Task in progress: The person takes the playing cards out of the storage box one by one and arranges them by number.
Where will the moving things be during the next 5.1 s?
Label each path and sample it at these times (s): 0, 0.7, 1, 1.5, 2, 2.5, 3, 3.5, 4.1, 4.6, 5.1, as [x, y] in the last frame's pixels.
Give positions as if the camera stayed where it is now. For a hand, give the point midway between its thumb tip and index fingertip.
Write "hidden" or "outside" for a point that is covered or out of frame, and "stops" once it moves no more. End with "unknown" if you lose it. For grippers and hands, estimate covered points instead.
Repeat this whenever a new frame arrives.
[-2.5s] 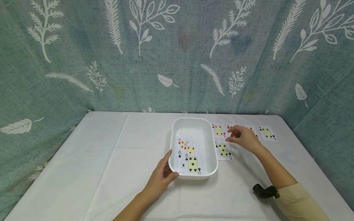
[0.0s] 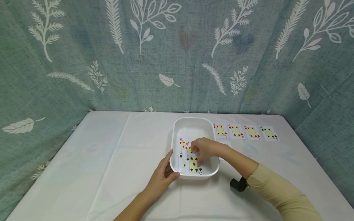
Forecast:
five of clubs playing card: [194, 165] [192, 165] [191, 165] [191, 164] [190, 164] [188, 161] [186, 156] [192, 147] [208, 140] [222, 138] [235, 140]
right hand: [188, 158] [188, 159] [188, 159] [187, 159] [187, 158] [183, 151] [182, 146] [189, 138] [206, 130] [219, 129] [233, 131]

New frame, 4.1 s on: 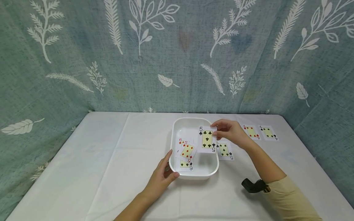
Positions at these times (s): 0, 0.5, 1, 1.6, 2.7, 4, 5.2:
five of clubs playing card: [207, 139] [221, 138] [233, 139] [244, 143] [245, 149] [242, 150] [241, 150]
right hand: [205, 130] [218, 129] [232, 131] [242, 133] [241, 140] [237, 142] [236, 140]

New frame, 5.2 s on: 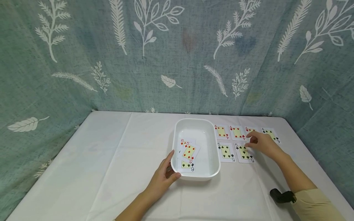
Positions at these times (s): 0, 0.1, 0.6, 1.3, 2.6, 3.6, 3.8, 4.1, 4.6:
right hand: [238, 141] [239, 140] [238, 137] [228, 133] [200, 133] [185, 143] [183, 145] [185, 147] [186, 148]

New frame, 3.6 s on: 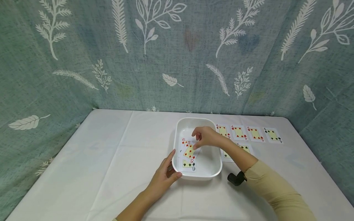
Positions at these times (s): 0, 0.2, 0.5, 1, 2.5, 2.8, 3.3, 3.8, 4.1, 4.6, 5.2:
five of diamonds playing card: [190, 152] [190, 152] [190, 151] [190, 151] [190, 146] [193, 142] [204, 138] [219, 137] [226, 138] [236, 140] [248, 144]
right hand: [186, 142] [185, 144] [186, 147] [187, 147] [186, 135] [190, 132] [201, 129] [216, 127] [223, 128] [234, 130] [246, 134]

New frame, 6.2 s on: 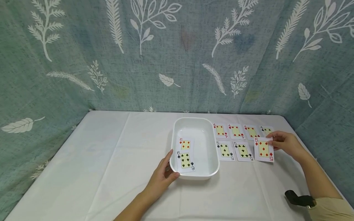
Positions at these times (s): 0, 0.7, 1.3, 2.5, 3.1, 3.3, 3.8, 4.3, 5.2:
right hand: [259, 140] [257, 142] [255, 145] [254, 135] [247, 131] [243, 130] [231, 130] [217, 132] [197, 139]

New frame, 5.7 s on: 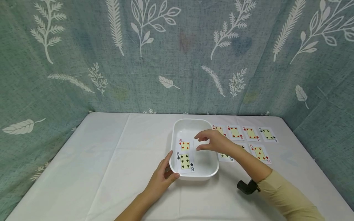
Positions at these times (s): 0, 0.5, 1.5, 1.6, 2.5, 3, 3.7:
six of spades playing card: [185, 161] [185, 161] [185, 161] [185, 161] [185, 158] [189, 151] [197, 147]
right hand: [189, 144] [183, 150] [181, 156] [181, 156] [182, 150] [187, 142] [197, 137]

